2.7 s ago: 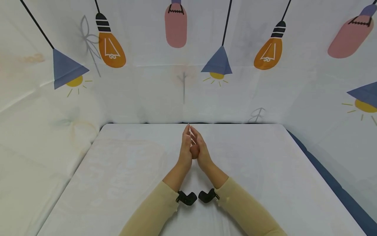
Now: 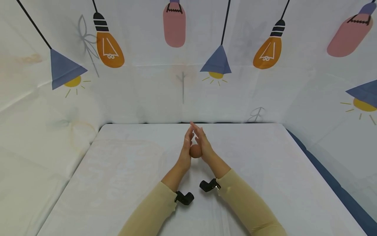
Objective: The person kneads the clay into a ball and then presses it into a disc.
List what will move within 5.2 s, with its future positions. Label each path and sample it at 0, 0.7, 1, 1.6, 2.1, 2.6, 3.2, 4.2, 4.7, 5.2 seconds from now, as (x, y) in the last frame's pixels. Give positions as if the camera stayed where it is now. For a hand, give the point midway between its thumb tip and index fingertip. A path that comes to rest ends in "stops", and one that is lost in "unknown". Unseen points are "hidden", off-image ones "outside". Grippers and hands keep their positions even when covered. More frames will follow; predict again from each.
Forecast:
left hand: (190, 131) (188, 130) (192, 133) (194, 135) (182, 128) (185, 130) (189, 132) (177, 129) (191, 134) (186, 131)
right hand: (195, 126) (191, 130) (198, 124) (200, 123) (189, 130) (195, 128) (194, 126) (189, 134) (196, 126) (190, 132)

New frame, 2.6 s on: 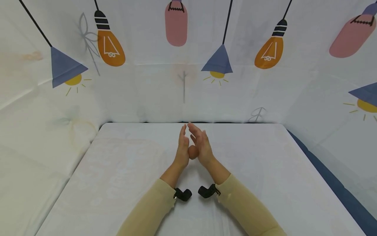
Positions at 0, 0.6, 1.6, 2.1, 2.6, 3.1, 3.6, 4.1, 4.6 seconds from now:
left hand: (185, 130) (190, 132) (178, 128) (191, 133) (186, 131) (178, 127) (182, 130) (192, 134) (184, 129)
right hand: (196, 127) (194, 126) (189, 134) (196, 126) (190, 131) (186, 135) (191, 130) (199, 123) (190, 129)

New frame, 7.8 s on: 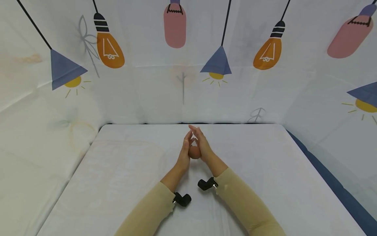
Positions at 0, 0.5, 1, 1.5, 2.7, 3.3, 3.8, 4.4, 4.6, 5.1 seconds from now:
left hand: (189, 135) (184, 130) (178, 129) (186, 135) (180, 130) (180, 131) (190, 136) (187, 134) (182, 131) (179, 129)
right hand: (193, 127) (188, 132) (188, 134) (198, 127) (186, 132) (192, 131) (199, 124) (193, 128) (189, 131) (187, 134)

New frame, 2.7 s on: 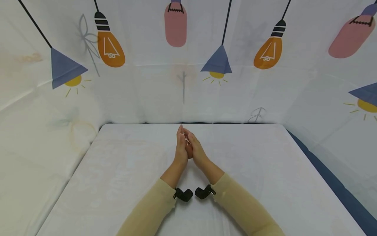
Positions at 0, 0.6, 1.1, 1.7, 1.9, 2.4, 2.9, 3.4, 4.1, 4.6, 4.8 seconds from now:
brown clay ball: (189, 151) (189, 151) (197, 150) (195, 151) (191, 150) (189, 152) (195, 151) (196, 150) (191, 151) (197, 150) (196, 150)
left hand: (181, 129) (180, 130) (190, 135) (187, 133) (183, 130) (179, 128) (190, 133) (191, 133) (183, 130) (191, 135) (190, 134)
right hand: (187, 131) (193, 130) (200, 124) (193, 127) (189, 130) (187, 134) (200, 126) (196, 126) (194, 129) (200, 123) (195, 126)

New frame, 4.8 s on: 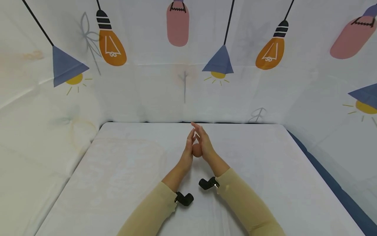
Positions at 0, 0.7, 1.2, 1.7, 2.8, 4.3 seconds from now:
right hand: (196, 126) (193, 129) (197, 124) (192, 128) (204, 123) (201, 125)

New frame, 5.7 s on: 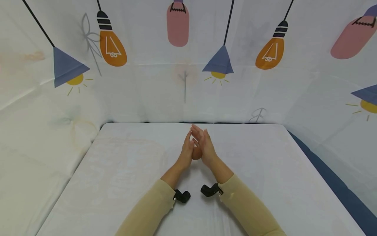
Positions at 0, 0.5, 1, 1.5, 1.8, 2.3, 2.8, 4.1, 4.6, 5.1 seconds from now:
left hand: (191, 135) (194, 134) (186, 129) (186, 131) (192, 134) (194, 136) (184, 130) (191, 133) (185, 129) (190, 134)
right hand: (199, 127) (197, 127) (188, 133) (194, 131) (199, 126) (200, 126) (190, 130) (197, 128) (193, 132) (202, 126)

